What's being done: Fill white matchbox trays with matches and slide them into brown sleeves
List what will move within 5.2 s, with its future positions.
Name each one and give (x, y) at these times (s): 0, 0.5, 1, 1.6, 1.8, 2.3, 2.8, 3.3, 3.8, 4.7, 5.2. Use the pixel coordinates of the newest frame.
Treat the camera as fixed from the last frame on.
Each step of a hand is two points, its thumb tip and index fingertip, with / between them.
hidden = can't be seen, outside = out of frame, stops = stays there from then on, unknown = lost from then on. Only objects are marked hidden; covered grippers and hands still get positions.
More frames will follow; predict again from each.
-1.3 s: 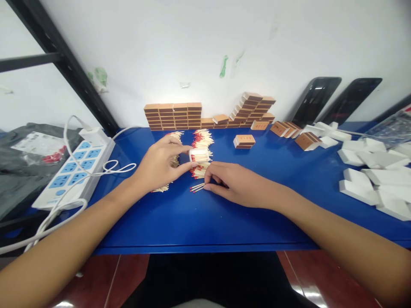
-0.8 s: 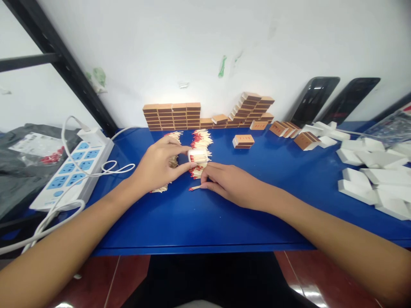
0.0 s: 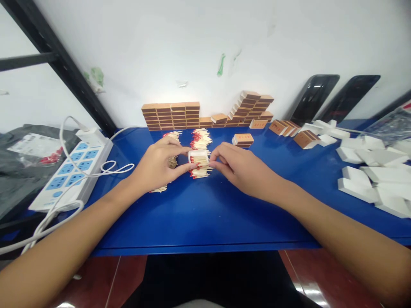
white matchbox tray: (198, 157) (201, 163) (201, 164) (202, 165) (202, 164) (202, 165) (203, 166) (197, 156) (197, 156) (199, 160) (203, 166)
small bunch of matches: hidden hidden hidden hidden hidden hidden hidden (199, 177) (199, 179) (201, 164) hidden
left hand: (196, 167)/(193, 152) (199, 175)/(198, 157) (200, 176)/(200, 158) (199, 176)/(200, 158) (199, 175)/(201, 157) (201, 177)/(201, 158) (202, 178)/(203, 160) (194, 164)/(191, 150) (196, 165)/(193, 151) (198, 171)/(197, 154) (201, 177)/(202, 158)
right hand: (212, 164)/(214, 165) (213, 161)/(215, 162) (213, 161)/(215, 162) (214, 161)/(216, 163) (213, 161)/(215, 163) (213, 162)/(215, 164) (211, 164)/(211, 165) (207, 177)/(207, 178) (207, 176)/(206, 179) (212, 163)/(212, 164) (212, 163)/(210, 163)

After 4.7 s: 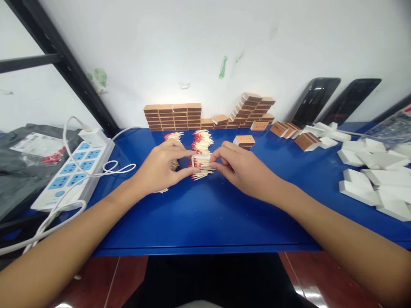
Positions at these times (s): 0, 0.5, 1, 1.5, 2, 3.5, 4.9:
white matchbox tray: (201, 161) (204, 167) (204, 165) (205, 166) (198, 153) (200, 156) (197, 152)
left hand: (200, 172)/(199, 155) (203, 178)/(204, 159) (202, 178)/(204, 159) (203, 179)/(205, 160) (196, 163)/(193, 150) (196, 164)/(194, 151) (195, 160)/(191, 147)
right hand: (214, 164)/(214, 165) (213, 164)/(212, 164) (213, 165)/(214, 164) (212, 164)/(213, 166) (209, 173)/(206, 174) (208, 174)/(211, 177) (209, 175)/(209, 176)

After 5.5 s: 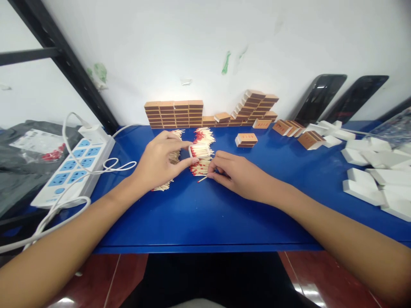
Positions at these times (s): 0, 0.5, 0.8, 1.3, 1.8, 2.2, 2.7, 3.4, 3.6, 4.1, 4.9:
small bunch of matches: (203, 179) (201, 180) (201, 181) (200, 181) (196, 183) (197, 185) (206, 163) hidden hidden hidden hidden
left hand: (197, 159)/(194, 146) (197, 159)/(194, 146) (196, 159)/(193, 147) (197, 160)/(193, 147) (197, 160)/(195, 147) (198, 160)/(195, 147) (200, 165)/(197, 150) (203, 169)/(201, 152) (197, 161)/(194, 148) stops
right hand: (210, 173)/(212, 177) (209, 178)/(209, 180) (209, 179)/(212, 182) (208, 180)/(210, 183) (202, 184)/(203, 183) (200, 183)/(205, 185) (213, 163)/(215, 164) (217, 158)/(216, 159) (213, 169)/(214, 169) (209, 177)/(208, 176) (208, 176)/(208, 178)

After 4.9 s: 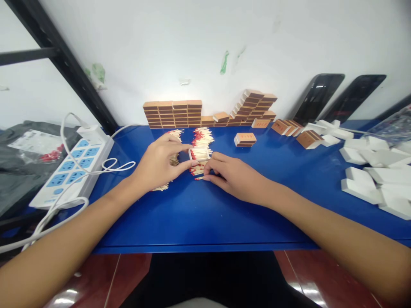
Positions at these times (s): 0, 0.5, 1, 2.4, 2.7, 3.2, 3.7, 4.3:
white matchbox tray: (199, 154) (199, 155) (199, 155) (197, 151) (197, 151) (198, 152) (199, 156) (204, 162)
small bunch of matches: hidden hidden hidden hidden (198, 178) (198, 179) (203, 163) hidden
left hand: (197, 162)/(194, 149) (197, 163)/(194, 150) (196, 164)/(194, 151) (196, 159)/(192, 148) (195, 159)/(192, 148) (195, 160)/(192, 149) (198, 166)/(196, 151) (204, 173)/(202, 156)
right hand: (207, 176)/(207, 178) (206, 176)/(208, 178) (206, 178)/(209, 182) (207, 174)/(203, 175) (206, 175)/(203, 176) (205, 177)/(203, 178) (211, 162)/(210, 163) (211, 162)/(210, 162)

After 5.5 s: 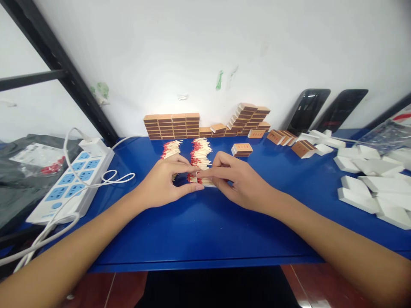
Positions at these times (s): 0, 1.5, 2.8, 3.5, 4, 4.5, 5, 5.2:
white matchbox tray: (205, 177) (205, 177) (204, 171) (198, 162) (198, 161) (196, 158) stops
brown matchbox sleeve: (283, 138) (283, 138) (283, 138) (285, 134) (277, 131) (225, 145) (222, 146) (221, 151)
left hand: (204, 187)/(204, 176) (203, 188)/(204, 172) (201, 180)/(199, 167) (197, 171)/(192, 159) (196, 171)/(191, 158) (194, 168)/(190, 153) stops
right hand: (213, 176)/(198, 181) (209, 176)/(210, 175) (230, 151)/(231, 143) (275, 134)/(282, 134) (273, 132)/(278, 134) (226, 148)/(222, 146) (222, 153)/(217, 149) (220, 160)/(215, 152)

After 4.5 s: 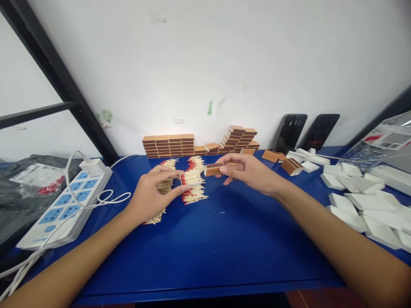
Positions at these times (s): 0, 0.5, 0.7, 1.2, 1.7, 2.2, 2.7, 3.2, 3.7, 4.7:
white matchbox tray: (190, 179) (190, 177) (190, 177) (191, 179) (190, 190) hidden hidden hidden hidden hidden
brown matchbox sleeve: (214, 169) (210, 172) (209, 176) (208, 176) (200, 187) (195, 209) (235, 157) (236, 163) (234, 164) (234, 165)
left hand: (188, 188)/(184, 174) (188, 186)/(184, 173) (188, 186)/(184, 174) (188, 189)/(186, 175) (194, 203)/(190, 183) (194, 238)/(176, 201) (193, 200)/(185, 194) (190, 197)/(185, 192) (190, 196)/(184, 191) (189, 194)/(183, 189)
right hand: (217, 170)/(215, 166) (213, 175)/(209, 170) (212, 181)/(208, 173) (210, 181)/(208, 171) (204, 196)/(200, 179) (202, 222)/(189, 198) (235, 162)/(235, 153) (231, 174)/(228, 157) (229, 178)/(227, 161) (213, 155)/(207, 145)

